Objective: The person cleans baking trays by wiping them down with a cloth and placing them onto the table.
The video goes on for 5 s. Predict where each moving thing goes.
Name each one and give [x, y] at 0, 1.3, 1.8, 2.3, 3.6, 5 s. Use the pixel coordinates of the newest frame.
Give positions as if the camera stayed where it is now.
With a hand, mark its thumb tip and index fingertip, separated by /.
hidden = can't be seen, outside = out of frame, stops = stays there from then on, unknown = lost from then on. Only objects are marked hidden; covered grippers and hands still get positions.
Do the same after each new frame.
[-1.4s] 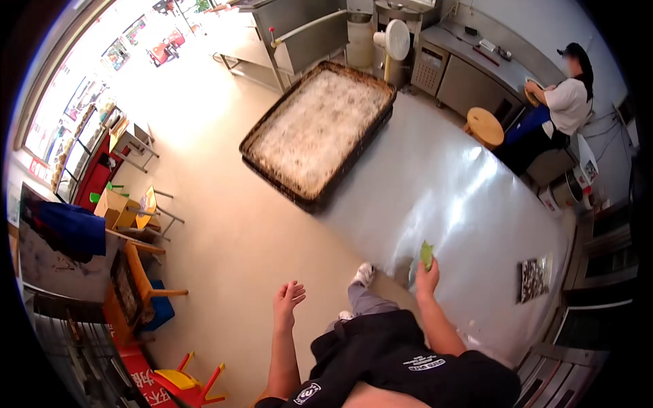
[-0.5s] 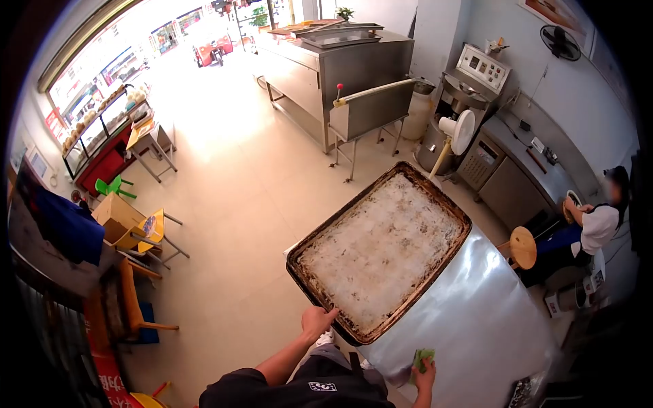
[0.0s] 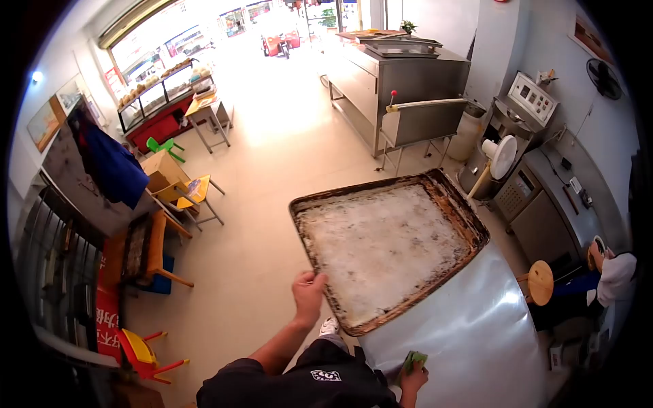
stained metal baking tray: [386, 252] [415, 274] [401, 277] [427, 278] [439, 248] [428, 256]
green cloth: [415, 362] [452, 396] [414, 301] [482, 255] [437, 300] [445, 193]
left hand: [323, 275]/[321, 286] [314, 258]/[331, 222] [333, 229]/[361, 207] [335, 249]/[375, 211] [369, 214]/[384, 170] [373, 200]/[378, 176]
right hand: [402, 373]/[416, 364] [459, 398]/[465, 393] [393, 313]/[411, 304] [482, 270]/[491, 257] [422, 319]/[438, 305] [449, 201]/[473, 181]

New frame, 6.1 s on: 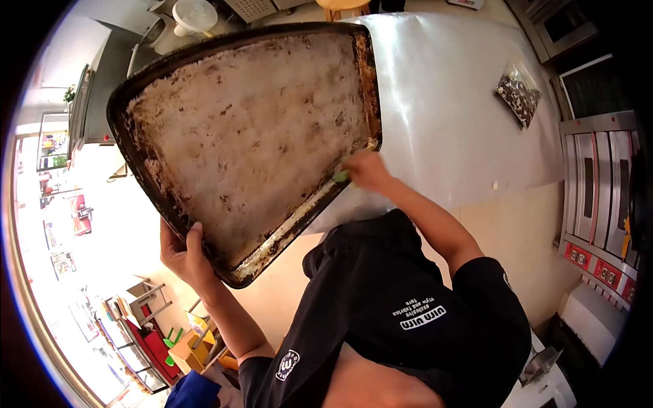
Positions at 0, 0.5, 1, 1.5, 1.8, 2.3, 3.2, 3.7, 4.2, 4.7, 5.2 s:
stained metal baking tray: [260, 138] [251, 140] [248, 150] [260, 138] [263, 133] [264, 130] [246, 128] [168, 163] [160, 179] [190, 187] [201, 166]
green cloth: [342, 175] [190, 190] [271, 68] [373, 97] [381, 111] [361, 116] [352, 80] [281, 92] [343, 144] [296, 146] [320, 177]
left hand: [195, 224]/[173, 203] [195, 223]/[169, 197] [202, 250]/[176, 221] [208, 251]/[181, 225] [212, 247]/[188, 225] [217, 241]/[192, 217] [227, 277]/[175, 260] [192, 315]/[127, 323] [170, 312]/[141, 309] [186, 300]/[159, 294] [186, 288]/[158, 284]
right hand: [351, 170]/[341, 166] [233, 204]/[202, 204] [299, 74]/[287, 64] [379, 110]/[377, 95] [387, 114]/[388, 99] [371, 118]/[373, 98] [367, 87]/[381, 79] [295, 102]/[307, 84] [354, 145]/[350, 131] [311, 146]/[302, 135] [322, 173]/[317, 166]

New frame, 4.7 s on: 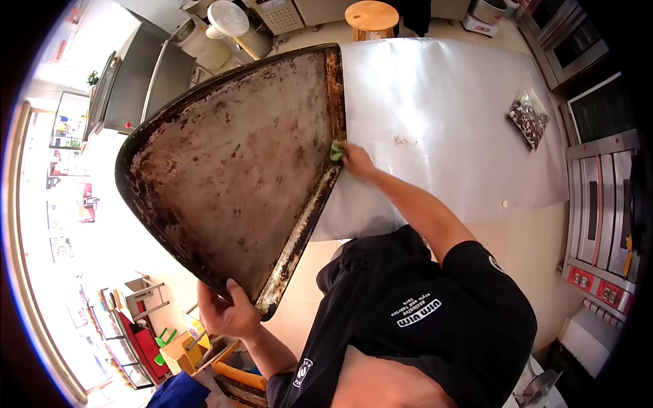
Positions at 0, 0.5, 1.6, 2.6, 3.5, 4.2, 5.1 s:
stained metal baking tray: [250, 168] [256, 154] [341, 126] [361, 125] [472, 154] [482, 129] [489, 133]
green cloth: [336, 152] [352, 182] [350, 173] stops
clear bag of dark and white pieces: [529, 119] [529, 119] [537, 116] [524, 83] stops
left hand: [226, 284]/[196, 275] [230, 270]/[196, 264] [340, 161]/[296, 147] [363, 275]/[304, 274] [371, 92]/[389, 91] [354, 204]/[359, 203] [415, 190]/[413, 187]
right hand: [345, 154]/[337, 144] [355, 179]/[350, 174] [522, 134]/[536, 122] [448, 115]/[446, 108] [523, 240]/[519, 231] [485, 195]/[483, 191] [507, 192]/[500, 193]

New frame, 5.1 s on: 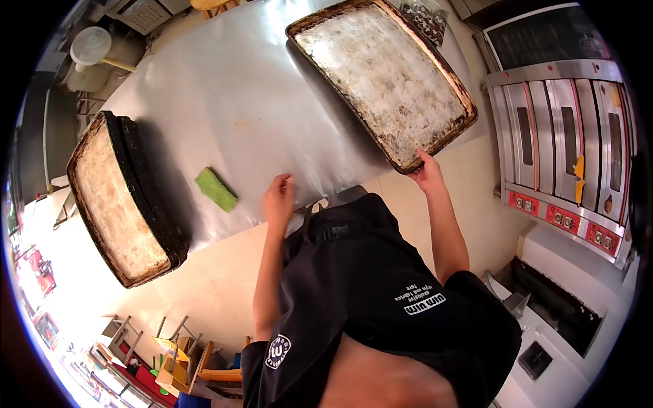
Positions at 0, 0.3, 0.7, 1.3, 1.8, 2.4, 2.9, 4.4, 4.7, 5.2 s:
stained metal baking tray: [117, 202] [117, 202] [117, 202] [117, 202] [122, 203] [120, 198] [118, 197] [97, 214] [104, 207] [105, 207]
green cloth: [216, 190] [216, 190] [216, 190] [216, 190] [200, 198] [204, 188] [338, 137] [201, 180] [161, 197] hidden
left hand: [294, 180]/[293, 175] [382, 192]/[390, 178] [363, 171]/[357, 145] [236, 233]/[229, 231] [155, 272]/[166, 279] [156, 271]/[162, 278] [155, 266]/[163, 273] [105, 324]/[89, 311] [102, 306]/[85, 298] [109, 317]/[87, 309]
right hand: [419, 148]/[411, 149] [421, 142]/[408, 145] [421, 144]/[410, 146] [394, 142]/[396, 156] [223, 207]/[206, 187] [222, 188]/[214, 184] [338, 153]/[343, 133] [211, 175]/[209, 162] [170, 199]/[164, 180] unknown

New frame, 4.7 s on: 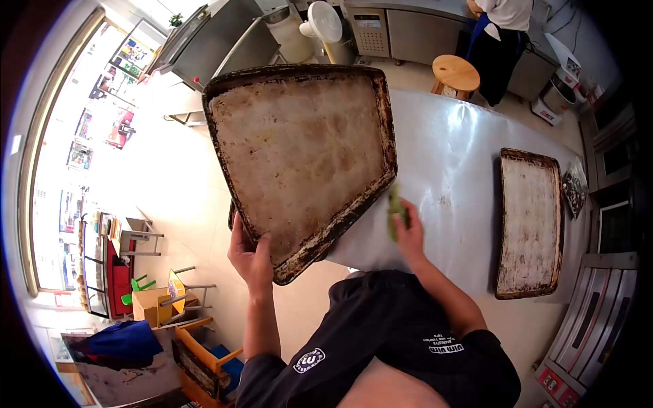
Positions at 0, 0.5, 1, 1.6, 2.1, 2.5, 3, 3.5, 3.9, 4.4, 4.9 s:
stained metal baking tray: [301, 163] [310, 167] [311, 177] [309, 161] [312, 167] [305, 160] [305, 156] [308, 165] [309, 163] [318, 167] [316, 180]
green cloth: [396, 212] [226, 108] [364, 110] [278, 256] [381, 196] [312, 240] [315, 204] [394, 161] [348, 175] [267, 201] [391, 159]
left hand: [264, 234]/[243, 209] [273, 250]/[246, 221] [271, 265]/[248, 233] [263, 214]/[247, 196] [260, 221]/[243, 201] [266, 219]/[257, 197] [268, 227]/[259, 203] [265, 228]/[258, 203] [266, 239]/[252, 208] [268, 222]/[250, 203] [263, 249]/[248, 221]
right hand: [392, 218]/[396, 201] [252, 143]/[227, 119] [363, 120]/[362, 105] [297, 258]/[280, 255] [388, 202]/[380, 193] [331, 244]/[320, 242] [332, 227]/[318, 213] [390, 178]/[393, 156] [381, 174]/[379, 167] [291, 218]/[264, 210] [391, 164]/[392, 146]

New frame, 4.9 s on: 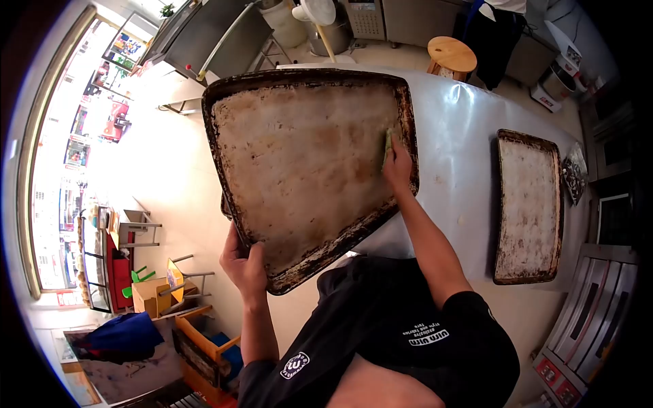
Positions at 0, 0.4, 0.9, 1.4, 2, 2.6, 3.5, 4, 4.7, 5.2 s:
stained metal baking tray: [311, 168] [313, 164] [315, 164] [321, 149] [314, 158] [318, 156] [322, 153] [324, 149] [349, 144] [274, 136]
green cloth: [389, 145] [237, 130] [405, 102] [413, 104] [423, 106] [417, 148] [405, 175] [441, 191] [422, 137] [391, 212]
left hand: [258, 243]/[241, 216] [257, 242]/[238, 210] [260, 258]/[242, 227] [263, 255]/[249, 227] [261, 255]/[244, 229] [266, 259]/[250, 235] [265, 263]/[252, 237] [273, 266]/[251, 240] [290, 288]/[247, 254] [216, 260]/[190, 233]
right hand: [388, 150]/[389, 132] [257, 169]/[229, 152] [401, 113]/[402, 99] [413, 97]/[419, 82] [427, 114]/[427, 105] [421, 146]/[421, 132] [407, 184]/[403, 177] [450, 187]/[449, 181] [426, 150]/[436, 149] [393, 214]/[401, 201]

